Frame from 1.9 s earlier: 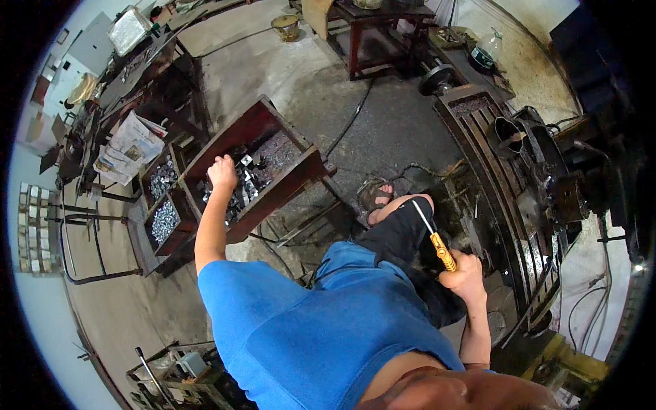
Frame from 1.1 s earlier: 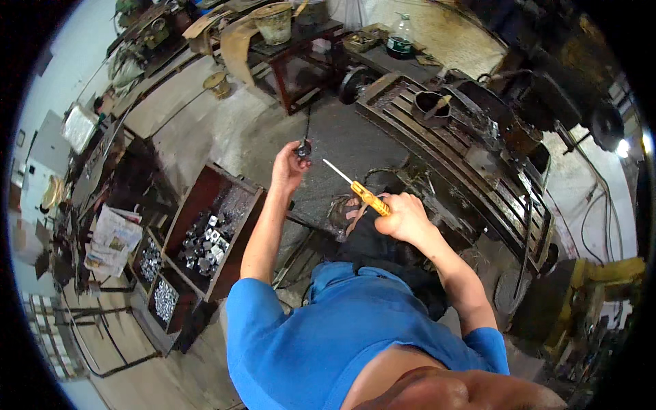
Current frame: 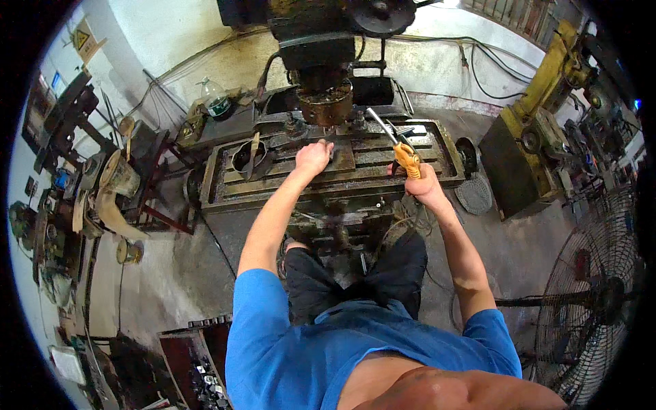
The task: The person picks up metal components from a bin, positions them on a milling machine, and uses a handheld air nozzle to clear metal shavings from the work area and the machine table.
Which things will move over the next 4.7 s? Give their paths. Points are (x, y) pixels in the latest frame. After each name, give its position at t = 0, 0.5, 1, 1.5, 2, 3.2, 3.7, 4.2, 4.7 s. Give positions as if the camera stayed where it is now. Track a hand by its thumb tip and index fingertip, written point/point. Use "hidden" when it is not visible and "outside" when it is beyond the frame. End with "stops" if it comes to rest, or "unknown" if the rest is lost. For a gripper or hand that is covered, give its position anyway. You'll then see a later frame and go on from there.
yellow air blow gun: (405, 157) (385, 199) stops
wooden-handled oil brush: (253, 152) (253, 152) (253, 152) (253, 152) (253, 152) (230, 170) (231, 177) (296, 143) (317, 142)
machine feed lever with pale grip: hidden hidden hidden (527, 37) (499, 95) (503, 85) (503, 85) (498, 89) (500, 99)
small square metal block: (330, 153) (325, 155) (330, 143) (330, 135) (327, 136) hidden hidden hidden hidden
left hand: (333, 145)/(323, 147) (325, 157)/(322, 149) (329, 143)/(323, 137) (334, 139)/(323, 137) (332, 143)/(319, 143) (227, 178)/(227, 174) (214, 188)/(217, 189) (284, 150)/(285, 149) (307, 149)/(307, 147)
right hand: (407, 182)/(394, 173) (391, 208)/(394, 206) (431, 203)/(426, 191) (576, 77)/(553, 40) (519, 132)/(516, 117) (526, 128)/(523, 102) (524, 127)/(522, 102) (517, 131)/(513, 109) (514, 144)/(513, 120)

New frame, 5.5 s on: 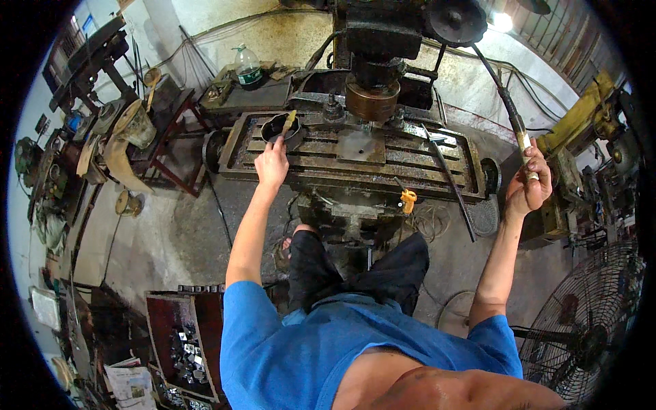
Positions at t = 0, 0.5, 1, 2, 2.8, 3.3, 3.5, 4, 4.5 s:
yellow air blow gun: (408, 199) (408, 199) (408, 199) (408, 199) (427, 185) (378, 144) (385, 155) (322, 245) (340, 233)
machine feed lever with pale grip: (523, 139) (525, 134) (542, 123) (573, 61) hidden hidden hidden hidden hidden
small square metal block: hidden hidden hidden hidden (153, 264) (162, 240) (176, 237) (263, 217) (276, 212)
left hand: (283, 146)/(281, 136) (228, 178)/(219, 170) (178, 330)/(170, 328) (183, 323)/(177, 325) (143, 267)/(147, 257) (155, 240)/(159, 236) (166, 235)/(170, 231) (252, 210)/(255, 210) (271, 202)/(271, 202)
right hand: (529, 180)/(530, 166) (532, 171)/(534, 152) (560, 146)/(559, 128) (598, 137)/(606, 124) (413, 208)/(410, 194) (385, 163)/(391, 162) (394, 174)/(401, 172) (352, 263)/(353, 252) (369, 250)/(373, 239)

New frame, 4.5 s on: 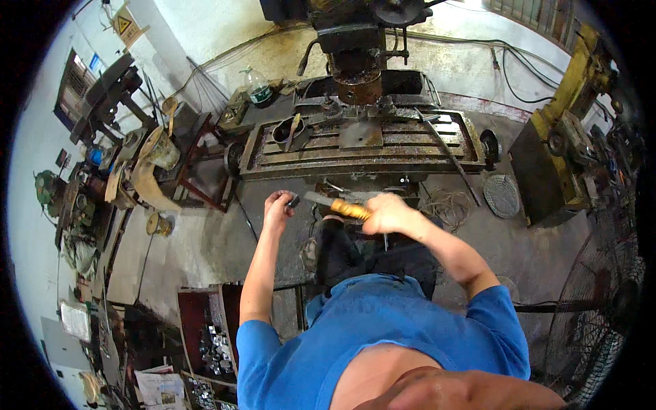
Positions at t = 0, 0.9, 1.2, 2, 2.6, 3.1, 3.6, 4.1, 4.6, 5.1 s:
yellow air blow gun: (348, 209) (409, 156) (412, 180) stops
machine feed lever with pale grip: hidden hidden hidden outside (508, 73) (504, 77) (521, 87) (507, 86) (502, 84) (508, 74)
small square metal block: (293, 202) (356, 134) (357, 133) (361, 120) (363, 120) hidden hidden hidden hidden hidden
small square metal block: hidden hidden hidden hidden hidden hidden hidden (212, 330) (194, 297) (177, 257)
left hand: (288, 193)/(288, 193) (357, 138)/(352, 131) (356, 135)/(355, 130) (364, 124)/(357, 121) (364, 125)/(356, 124) (354, 126)/(348, 120) (211, 244)/(206, 239) (211, 330)/(205, 331) (211, 331)/(206, 329) (169, 251)/(172, 249)
right hand: (377, 221)/(380, 213) (420, 170)/(414, 165) (418, 188)/(421, 186) (550, 7)/outside (521, 94)/(523, 91) (516, 105)/(516, 99) (530, 104)/(523, 90) (520, 108)/(513, 100) (516, 109)/(511, 103) (525, 105)/(521, 94)

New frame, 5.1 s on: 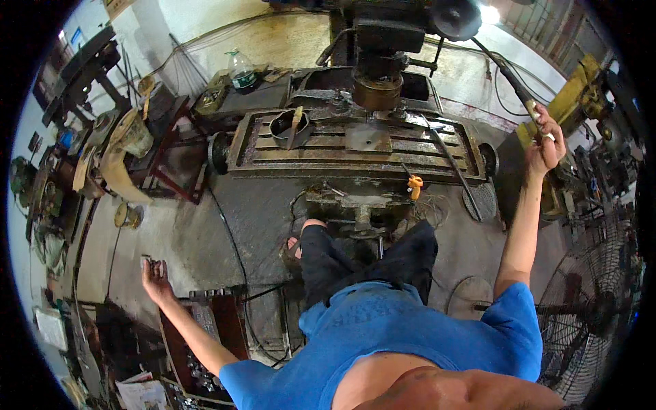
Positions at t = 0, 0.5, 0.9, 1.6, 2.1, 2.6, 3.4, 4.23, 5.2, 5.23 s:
yellow air blow gun: (414, 184) (414, 184) (414, 184) (433, 165) (387, 137) (364, 203) (352, 230) (416, 180) (416, 185) (416, 185)
machine feed lever with pale grip: (532, 107) (556, 76) (561, 46) hidden hidden hidden hidden hidden (561, 34) (560, 33)
small square metal block: (156, 265) (179, 230) (185, 247) (181, 252) (187, 243) (225, 226) (275, 217) (359, 136) (366, 120) (365, 120)
left hand: (146, 259)/(149, 256) (179, 227)/(178, 227) (178, 237)/(180, 238) (172, 246)/(176, 246) (178, 239)/(183, 241) (215, 220)/(219, 216) (275, 210)/(269, 206) (363, 143)/(356, 133) (367, 125)/(356, 121) (368, 125)/(357, 121)
right hand: (546, 141)/(544, 131) (580, 89)/(573, 81) (504, 149)/(507, 143) (428, 189)/(426, 168) (394, 154)/(398, 154) (388, 219)/(390, 212) (381, 244)/(379, 232) (420, 190)/(418, 183) (576, 66)/(565, 37) (594, 56)/(575, 25)

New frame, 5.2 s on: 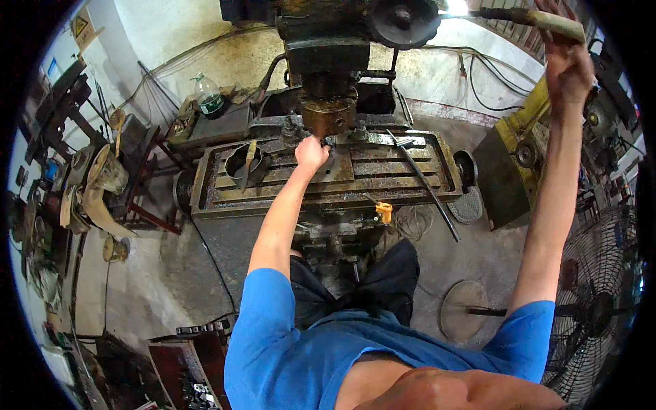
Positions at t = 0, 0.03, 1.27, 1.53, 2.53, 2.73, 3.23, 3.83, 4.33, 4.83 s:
wooden-handled oil brush: (249, 161) (249, 161) (249, 161) (249, 161) (313, 145) (313, 147) (245, 148) (245, 161) stops
machine feed lever with pale grip: (538, 18) (537, 17) (513, 116) (509, 117) (508, 122) (504, 124) (495, 133) (491, 130) (505, 107) (521, 100)
left hand: (326, 149)/(314, 146) (327, 149)/(315, 146) (326, 150)/(315, 150) (317, 149)/(308, 140) (308, 149)/(306, 146) (305, 150)/(305, 148) (240, 163)/(237, 157) (204, 206)/(196, 205) (180, 379)/(175, 374) (201, 379)/(194, 379)
right hand: (561, 57)/(544, 22) (583, 43)/(556, 6) (530, 151)/(529, 148) (524, 155)/(522, 147) (520, 158)/(522, 152) (515, 163)/(518, 157) (504, 168)/(506, 166) (499, 160)/(499, 156) (528, 129)/(522, 114) (541, 110)/(531, 94)

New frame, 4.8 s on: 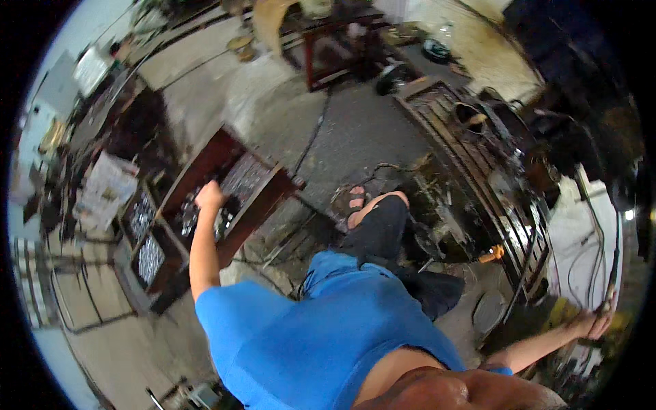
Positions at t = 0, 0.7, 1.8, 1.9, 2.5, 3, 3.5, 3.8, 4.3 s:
yellow air blow gun: (493, 253) (493, 253) (509, 199) (506, 198) (389, 213) (419, 230) (504, 214) (499, 242) (487, 246)
small square metal block: hidden (283, 101) (302, 109) (291, 112) (355, 166) (356, 165) (419, 162) (473, 174) (497, 179)
left hand: (220, 195)/(214, 188) (289, 106)/(286, 95) (298, 97)/(301, 101) (285, 101)/(290, 103) (354, 155)/(354, 156) (354, 154)/(354, 157) (418, 157)/(419, 157) (475, 173)/(474, 168) (495, 183)/(496, 175)
right hand: (610, 310)/(614, 298) (586, 316)/(594, 312) (507, 215)/(508, 217) (503, 214)/(504, 216) (402, 243)/(408, 234) (431, 264)/(436, 255) (501, 237)/(501, 238) (497, 272)/(499, 265) (489, 257)/(489, 253)

